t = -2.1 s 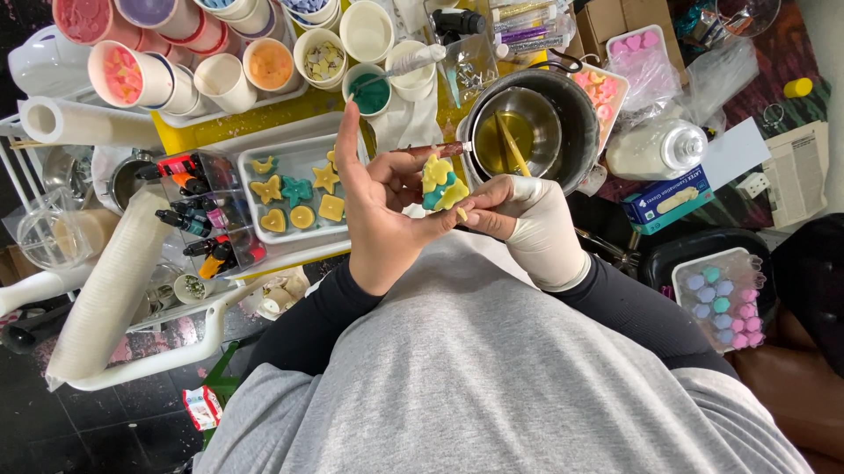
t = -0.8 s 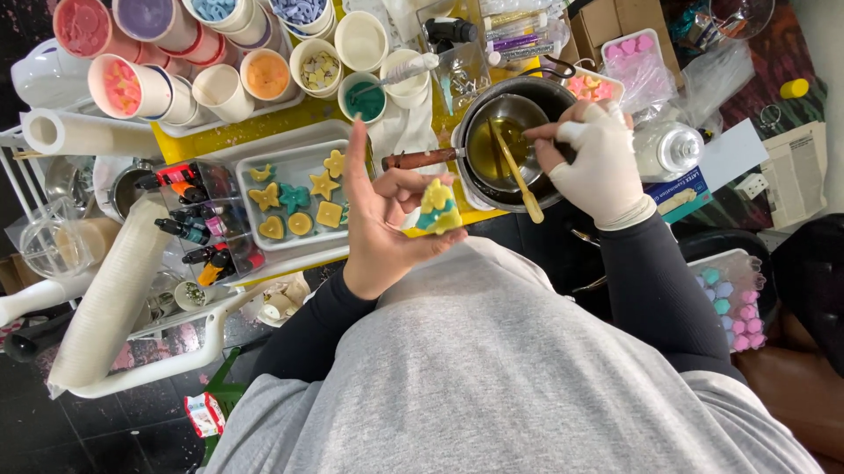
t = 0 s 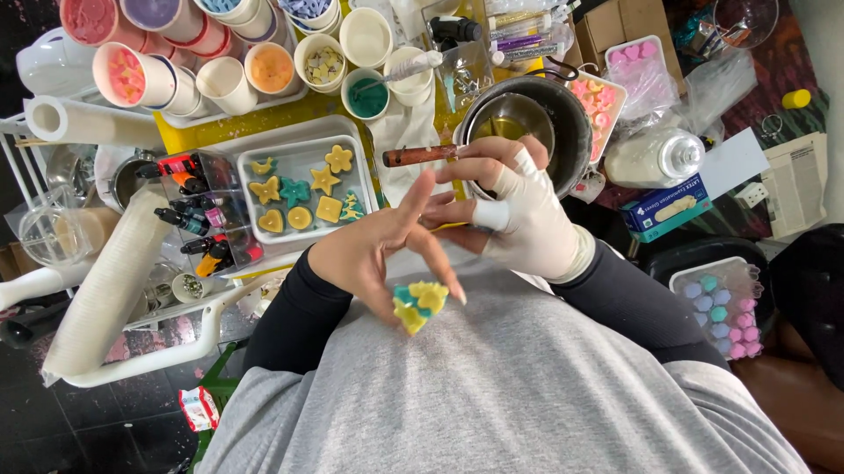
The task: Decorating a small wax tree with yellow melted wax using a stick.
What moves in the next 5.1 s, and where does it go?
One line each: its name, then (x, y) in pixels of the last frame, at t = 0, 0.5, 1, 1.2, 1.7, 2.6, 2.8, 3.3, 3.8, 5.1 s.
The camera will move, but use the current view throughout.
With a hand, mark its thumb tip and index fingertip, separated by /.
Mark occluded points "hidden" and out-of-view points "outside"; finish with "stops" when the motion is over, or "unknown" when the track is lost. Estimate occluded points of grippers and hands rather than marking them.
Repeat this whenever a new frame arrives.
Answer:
small yellow and green wax tree: (418, 304) (456, 213) (461, 213) (454, 224) (391, 228) (414, 195) (420, 186) stops
yellow wax-coated stick: (497, 128) (497, 128) (535, 157) (556, 145) (551, 140) (553, 156) (562, 143) (582, 154) (568, 167) (555, 157)
left hand: (417, 332)/(427, 165) (462, 238)/(451, 149) (469, 241)/(450, 145) (461, 252)/(452, 164) (411, 245)/(390, 197) (421, 207)/(414, 162) (421, 217)/(410, 170) (515, 206)/(539, 207) (546, 182)/(547, 208) (545, 186)/(559, 204)
right hand: (442, 239)/(433, 212) (536, 243)/(545, 180) (543, 206)/(546, 185) (572, 165)/(583, 154) (612, 150)/(610, 145) (603, 149)/(606, 155) (598, 149)/(604, 152) (568, 183)/(590, 180) (553, 205)/(578, 203) (573, 210)/(570, 223)

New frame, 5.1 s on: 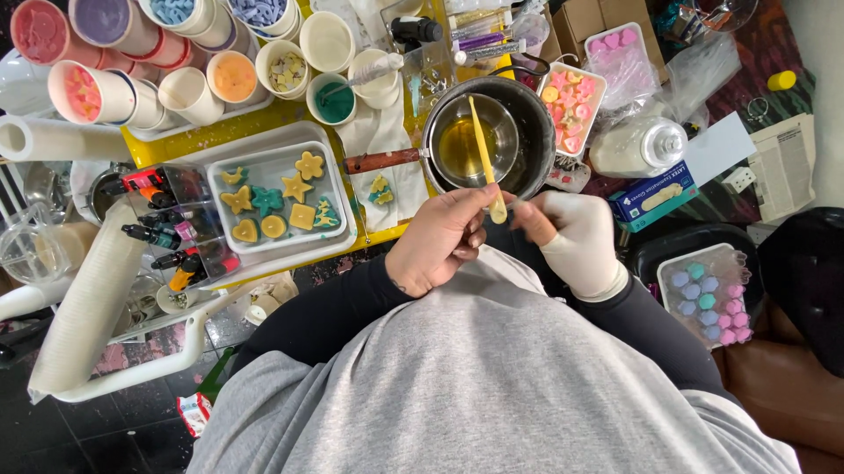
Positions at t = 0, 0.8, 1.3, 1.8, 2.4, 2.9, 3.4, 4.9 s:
yellow wax-coated stick: (485, 158) (485, 164) (487, 161) (490, 166) (485, 171) (483, 168) (487, 151) (501, 145)
left hand: (487, 186)/(503, 203) (489, 200)/(488, 226) (501, 216)/(507, 222) (503, 211)/(509, 219) (495, 207)/(504, 217) (483, 191)/(502, 210) (486, 231)/(484, 264) (476, 218)/(495, 238)
right hand: (516, 209)/(518, 222) (506, 213)/(499, 239) (506, 222)/(499, 239) (510, 224)/(496, 229) (502, 225)/(489, 251) (501, 215)/(500, 236) (494, 208)/(479, 221) (492, 193)/(478, 208)

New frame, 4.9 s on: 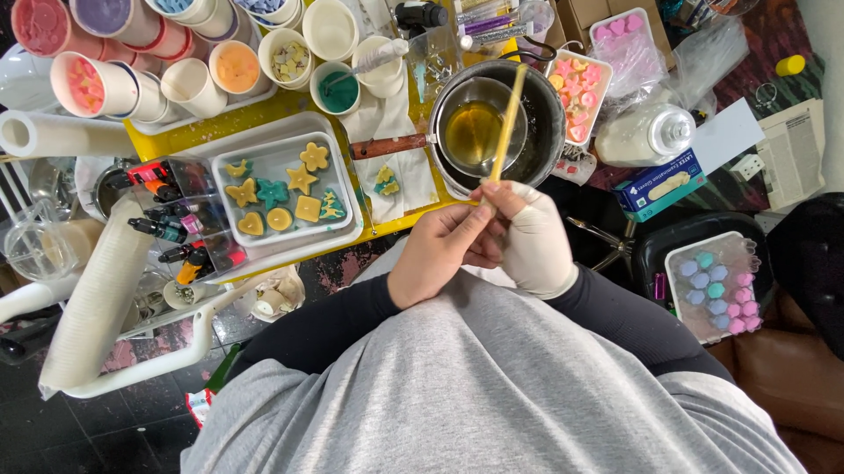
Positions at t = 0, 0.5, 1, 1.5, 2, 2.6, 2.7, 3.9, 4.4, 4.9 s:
yellow wax-coated stick: (505, 134) (516, 157) (531, 172) (513, 189) (504, 180) (484, 149) (485, 153) (484, 171) (484, 182) (483, 184)
left hand: (479, 210)/(499, 230) (424, 183)/(447, 146) (470, 159)/(471, 88) (468, 157)/(480, 80) (474, 179)/(475, 161) (466, 228)/(474, 249) (465, 231)/(476, 248) (476, 236)/(477, 259) (479, 237)/(482, 262) (480, 240)/(479, 268)
right hand: (496, 184)/(481, 199) (522, 204)/(512, 218) (537, 217)/(529, 234) (524, 227)/(518, 246) (513, 220)/(499, 236) (472, 208)/(450, 225) (471, 209)/(450, 224) (485, 201)/(468, 217) stops

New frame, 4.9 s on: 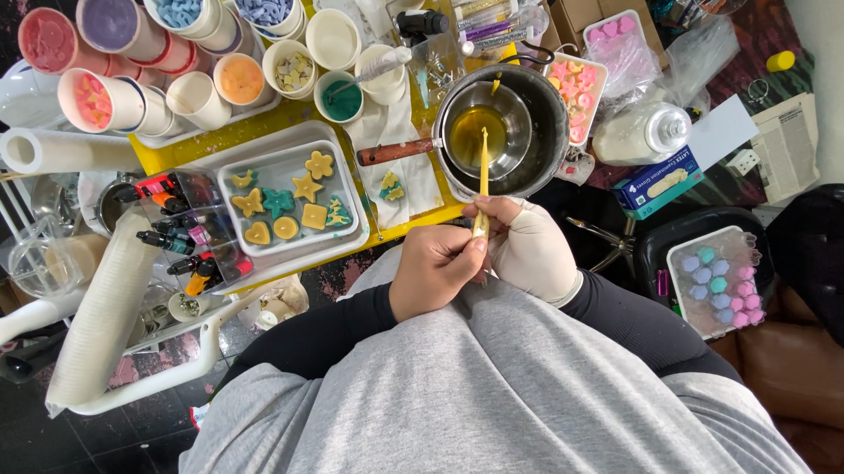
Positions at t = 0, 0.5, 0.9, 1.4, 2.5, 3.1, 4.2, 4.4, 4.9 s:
yellow wax-coated stick: (483, 184) (485, 190) (486, 195) (486, 202) (492, 217) (494, 200) (488, 168) (484, 164) (491, 158)
left hand: (482, 241)/(481, 269) (485, 247)/(487, 271) (485, 251)/(486, 278) (486, 259)/(484, 286) (490, 271)/(484, 295) (477, 259)/(478, 289) (476, 238)/(466, 250) (465, 225)/(474, 246) (458, 225)/(480, 229)
right hand: (489, 198)/(473, 216) (490, 196)/(477, 209) (490, 194)/(477, 207) (490, 187)/(478, 197) (498, 169)/(486, 179) (514, 150)/(491, 172) (480, 196)/(457, 212) (474, 212)/(450, 212) (470, 216)/(450, 214)

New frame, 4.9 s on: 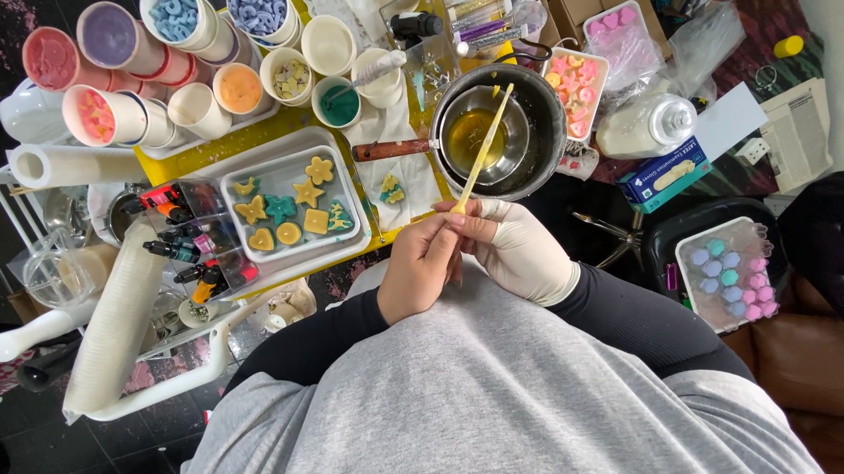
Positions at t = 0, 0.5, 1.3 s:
left hand: (451, 223)/(475, 227) (459, 233)/(454, 260) (471, 241)/(452, 262)
right hand: (463, 213)/(443, 212) (461, 210)/(453, 214) (469, 196)/(464, 208)

